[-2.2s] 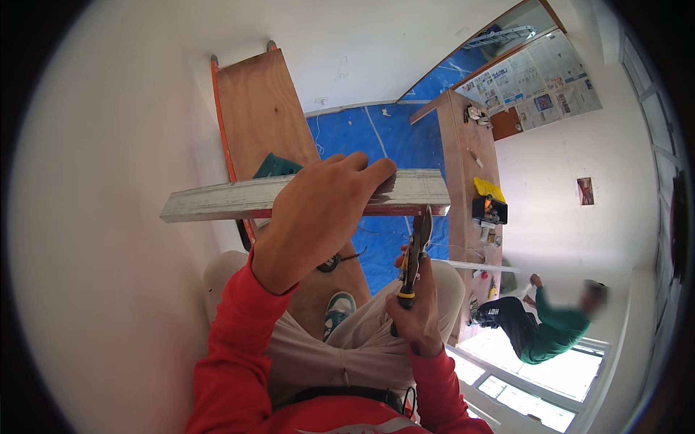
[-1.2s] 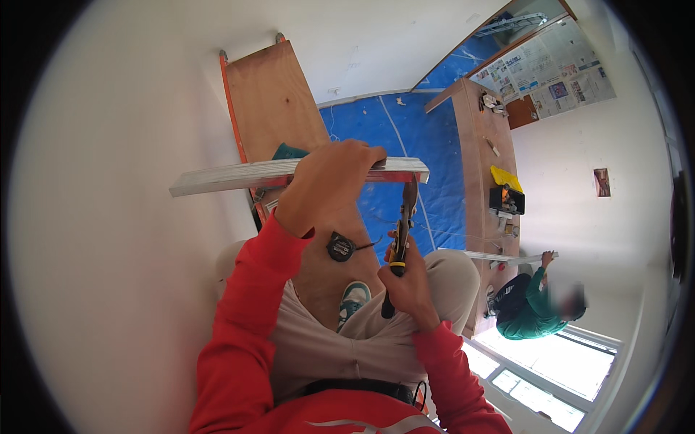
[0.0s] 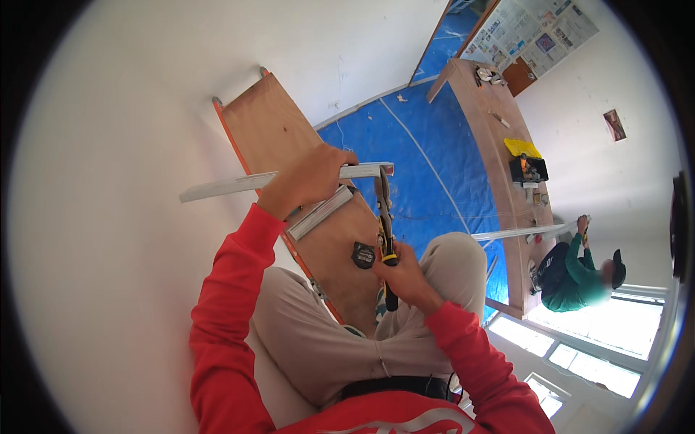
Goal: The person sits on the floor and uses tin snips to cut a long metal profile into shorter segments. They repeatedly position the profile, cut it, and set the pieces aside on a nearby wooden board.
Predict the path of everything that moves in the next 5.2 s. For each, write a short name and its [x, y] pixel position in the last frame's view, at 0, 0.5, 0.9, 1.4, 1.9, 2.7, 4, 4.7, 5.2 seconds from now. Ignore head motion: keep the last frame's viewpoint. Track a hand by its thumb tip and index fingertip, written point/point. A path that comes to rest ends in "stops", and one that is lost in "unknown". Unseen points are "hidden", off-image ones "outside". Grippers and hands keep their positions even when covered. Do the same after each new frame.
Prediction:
long silver metal profile: [285, 179] [300, 126] [350, 86] [363, 88] [374, 81] [385, 79] [390, 93] [386, 109] [394, 109]
yellow and black tin snips: [386, 233] [395, 262] [434, 283] [442, 282] [453, 284] [448, 279] [471, 286] [455, 295] [448, 302]
left hand: [331, 180]/[352, 165] [344, 143]/[356, 135] [381, 130]/[391, 128] [392, 134]/[406, 137] [403, 129]/[412, 129] [399, 129]/[405, 131] [394, 157]/[388, 161] [405, 177]/[396, 178] [425, 181]/[423, 183]
right hand: [372, 265]/[375, 256] [390, 305]/[380, 282] [438, 336]/[418, 297] [450, 340]/[429, 288] [471, 338]/[450, 301] [450, 333]/[452, 319] [492, 335]/[478, 314] [483, 341]/[475, 336] [466, 354]/[455, 340]

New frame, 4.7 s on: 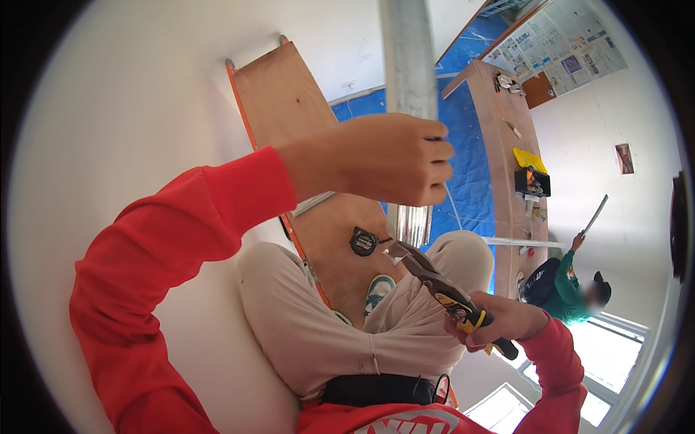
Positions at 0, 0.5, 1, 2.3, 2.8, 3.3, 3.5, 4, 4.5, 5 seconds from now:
long silver metal profile: [412, 106] [420, 109] [419, 97] [457, 143] [405, 159] [281, 155] [278, 155] [392, 168] [395, 181] [399, 185]
yellow and black tin snips: [447, 295] [440, 300] [417, 299] [484, 160] [441, 158] [382, 256] [376, 276] [399, 315] stops
left hand: [418, 175]/[410, 175] [438, 184]/[437, 185] [436, 160]/[440, 164] [416, 195]/[465, 195] [415, 217]/[396, 178] [312, 164]/[281, 159] [303, 168]/[288, 154] [401, 205]/[387, 176] [401, 221]/[392, 182] [401, 228]/[395, 188]
right hand: [467, 343]/[460, 337] [450, 352]/[441, 337] [425, 345]/[422, 333] [458, 173]/[446, 166] [415, 186]/[414, 166] [370, 292]/[363, 255] [373, 314]/[360, 281] [401, 349]/[388, 305] [402, 355]/[385, 312] [405, 351]/[387, 306]

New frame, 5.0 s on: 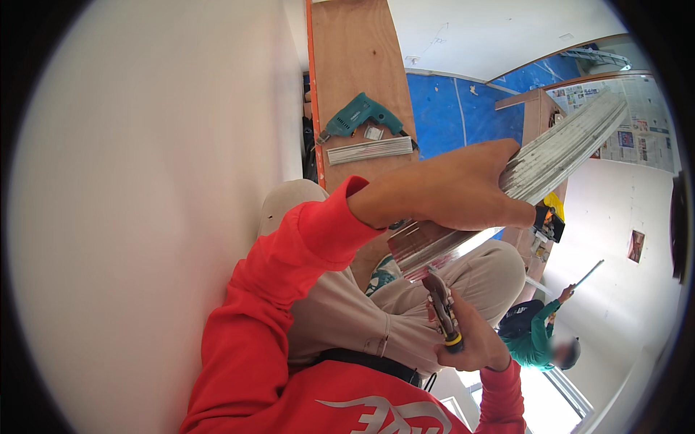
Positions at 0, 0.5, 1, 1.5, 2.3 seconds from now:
long silver metal profile: [527, 177] [523, 188] [521, 206] [519, 218] [498, 115]
yellow and black tin snips: [444, 315] [439, 311] [429, 312] [423, 302] [440, 295]
left hand: [527, 224]/[508, 177] [526, 225]/[505, 192] [521, 238]/[502, 216] [516, 242]/[502, 221] [495, 145]/[477, 98]
right hand: [437, 351]/[432, 295] [435, 352]/[427, 309] [414, 352]/[410, 320] [401, 339]/[403, 320] [422, 332]/[420, 307]

